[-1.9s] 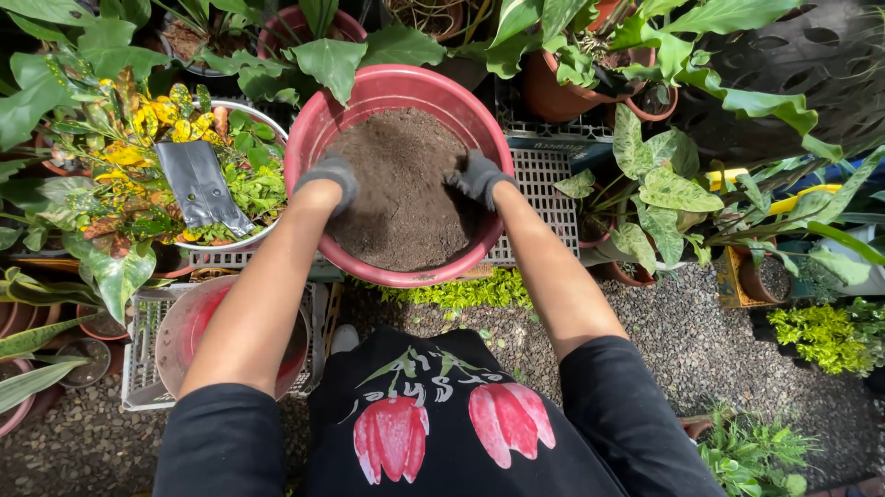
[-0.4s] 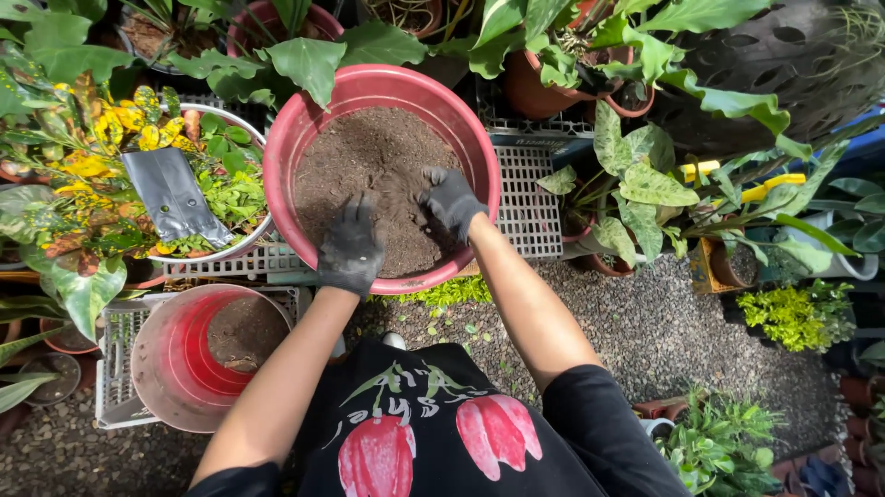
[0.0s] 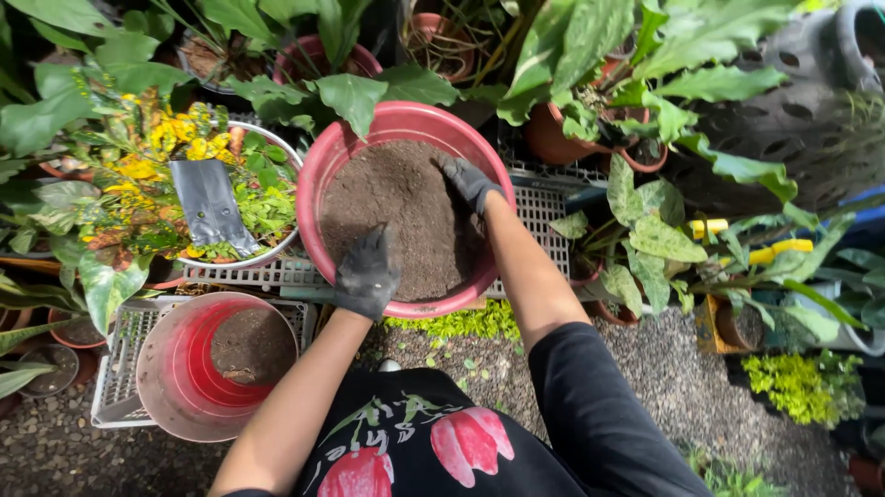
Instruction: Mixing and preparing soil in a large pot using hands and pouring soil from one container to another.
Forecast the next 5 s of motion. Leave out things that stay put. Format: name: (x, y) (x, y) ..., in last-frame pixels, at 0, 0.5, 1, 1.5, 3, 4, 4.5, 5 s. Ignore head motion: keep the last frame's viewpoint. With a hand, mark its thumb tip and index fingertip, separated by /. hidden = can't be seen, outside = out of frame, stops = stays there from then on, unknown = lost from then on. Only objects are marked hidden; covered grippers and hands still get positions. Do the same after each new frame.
left hand: (393, 254)/(386, 224) (392, 255)/(387, 226) (388, 249)/(387, 227) (363, 242)/(359, 220) (347, 238)/(340, 220) (362, 252)/(345, 219) (360, 248)/(357, 217) (352, 242)/(355, 215)
right hand: (442, 167)/(437, 159) (429, 196)/(415, 175) (427, 206)/(412, 171) (425, 259)/(393, 225) (346, 261)/(340, 238) (446, 195)/(436, 179) (441, 220)/(439, 209) (433, 259)/(433, 254)

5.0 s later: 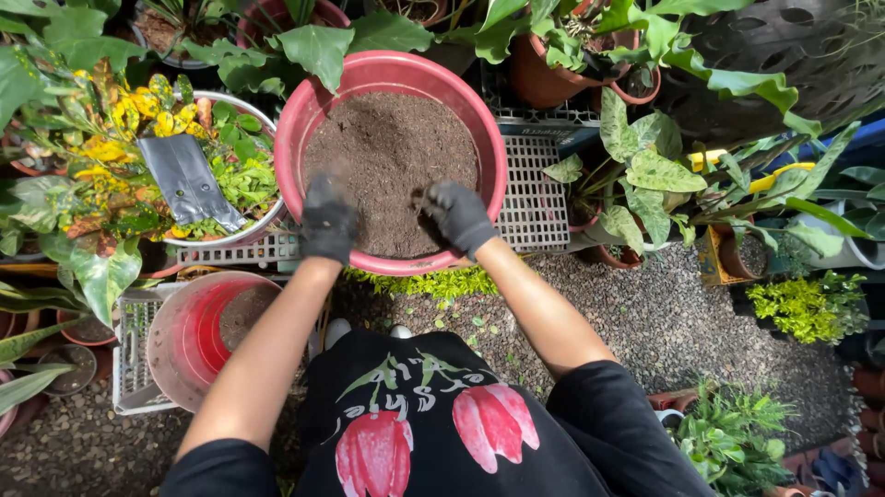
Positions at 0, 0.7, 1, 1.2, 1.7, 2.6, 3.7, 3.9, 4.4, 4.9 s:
left hand: (342, 194)/(341, 164) (226, 152)/(237, 132) (332, 214)/(327, 203) (376, 246)/(376, 243) (382, 212)/(381, 211) (365, 165)/(350, 155) (370, 218)/(362, 187) (365, 214)/(359, 192) (369, 204)/(354, 184) (399, 187)/(382, 148)
right hand: (426, 204)/(425, 200) (235, 308)/(202, 309) (395, 225)/(388, 218) (447, 239)/(442, 238) (438, 219)/(421, 212) (433, 169)/(441, 150) (367, 123)/(359, 108) (316, 123)/(312, 108) (397, 116)/(389, 111) (427, 152)/(417, 136)

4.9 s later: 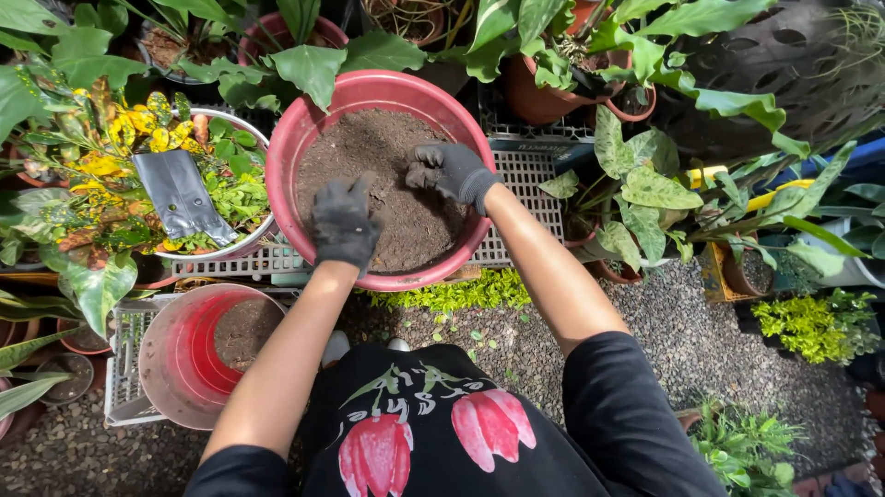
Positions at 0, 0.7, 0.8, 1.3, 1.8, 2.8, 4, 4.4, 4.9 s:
flat black plastic grow bag: (180, 196) (180, 196) (180, 196) (180, 196) (180, 196) (180, 196) (151, 176) (145, 166) (122, 175)
left hand: (386, 212)/(370, 175) (274, 261)/(274, 260) (238, 315)/(226, 309) (277, 263)/(258, 247) (353, 212)/(347, 193) (344, 225)/(333, 183) (184, 205)/(138, 176) (147, 190)/(127, 180) (123, 199)/(102, 187)
right hand: (412, 178)/(404, 163) (410, 201)/(413, 191) (404, 192)/(404, 183) (379, 223)/(367, 205) (378, 154)/(378, 138) (311, 168)/(320, 124) (368, 227)/(369, 177) (230, 203)/(222, 180) (202, 216)/(221, 212)

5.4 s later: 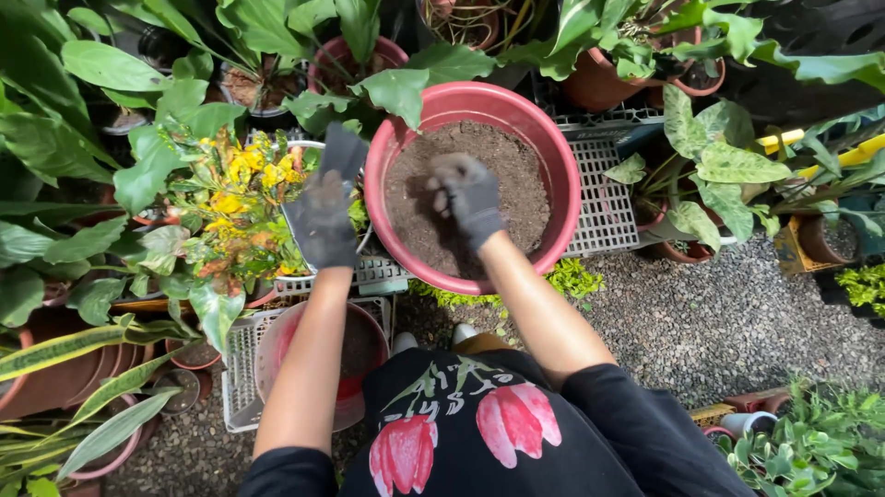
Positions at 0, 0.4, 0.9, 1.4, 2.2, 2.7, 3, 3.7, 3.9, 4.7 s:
flat black plastic grow bag: (336, 163) (463, 131) (444, 108) (433, 130) (436, 129) (461, 105) stops
narrow folded shiny black grow bag: (298, 235) (298, 235) (298, 235) (298, 235) (298, 235) (287, 235) (281, 235) (448, 142) (456, 151) (446, 137)
left hand: (333, 178)/(332, 178) (445, 145)/(446, 131) (414, 140)/(414, 116) (415, 134)/(418, 127) (417, 131)/(419, 126) (303, 204)/(300, 198) (281, 229)/(253, 248) (448, 136)/(438, 130) (445, 134)/(438, 126) (474, 163)/(473, 150)
right hand: (437, 172)/(430, 168) (514, 190)/(511, 186) (431, 219)/(429, 208) (469, 208)/(467, 179) (429, 201)/(427, 168) (465, 229)/(465, 189) (477, 229)/(481, 198) (490, 215)/(495, 191) (495, 210)/(501, 181) (588, 54)/(584, 38)

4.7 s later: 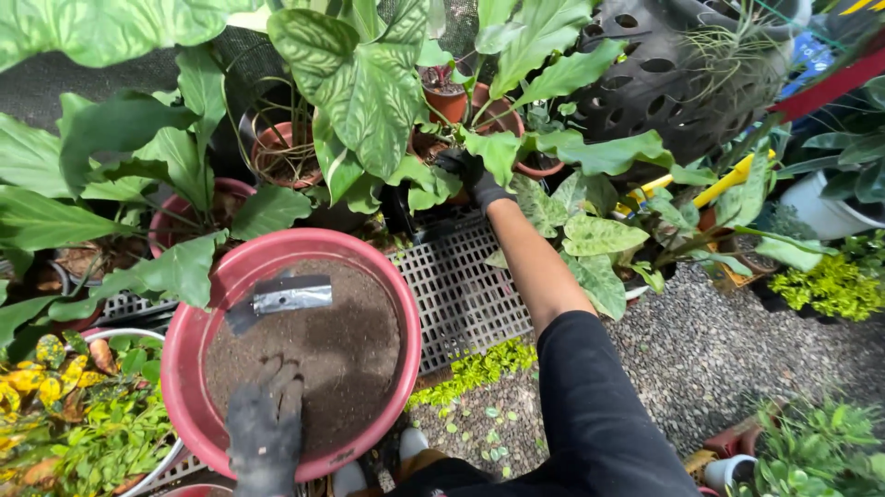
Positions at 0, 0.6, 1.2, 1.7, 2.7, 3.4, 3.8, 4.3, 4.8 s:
narrow folded shiny black grow bag: (293, 297) (293, 297) (293, 297) (293, 297) (293, 297) (293, 297) (293, 297) (333, 312) (338, 280)
bunch of black plastic grow bags: hidden (448, 162) (432, 233) outside outside (229, 403) (212, 406) (219, 397) (266, 403)
left hand: (298, 388)/(294, 373) (290, 407)/(287, 389) (293, 418)/(295, 400) (305, 358)/(299, 336) (280, 396)/(274, 374) (273, 372)/(273, 352) (231, 402)/(230, 388) (255, 393)/(253, 385) (270, 393)/(267, 382)
right hand: (451, 168)/(442, 154) (457, 168)/(451, 152) (471, 226)/(474, 213) (339, 378)/(331, 371) (290, 407)/(285, 384) (331, 302)/(326, 296) (320, 312)/(323, 301) (319, 296)/(335, 292) (326, 253)/(338, 257)

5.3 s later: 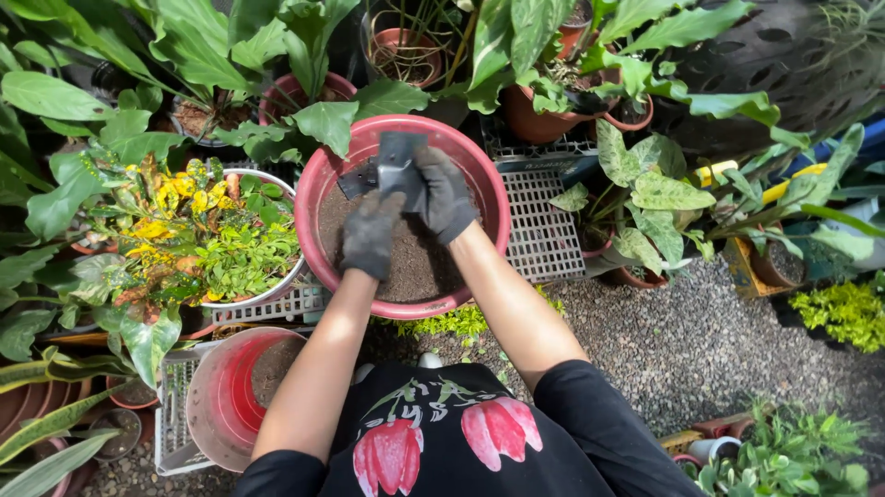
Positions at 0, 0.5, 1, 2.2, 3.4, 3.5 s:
narrow folded shiny black grow bag: (400, 168) (357, 221) (420, 272) (418, 229) (428, 240) (428, 235)
left hand: (401, 199)/(395, 192) (361, 209)/(355, 200) (398, 214)/(376, 211) (371, 226)/(384, 195) (422, 249)/(410, 224) (420, 253)/(407, 232)
right hand: (426, 151)/(419, 152) (418, 175)/(413, 172) (408, 223)/(419, 217) (405, 199)/(400, 188) (432, 202)/(426, 190) (423, 205)/(421, 191)

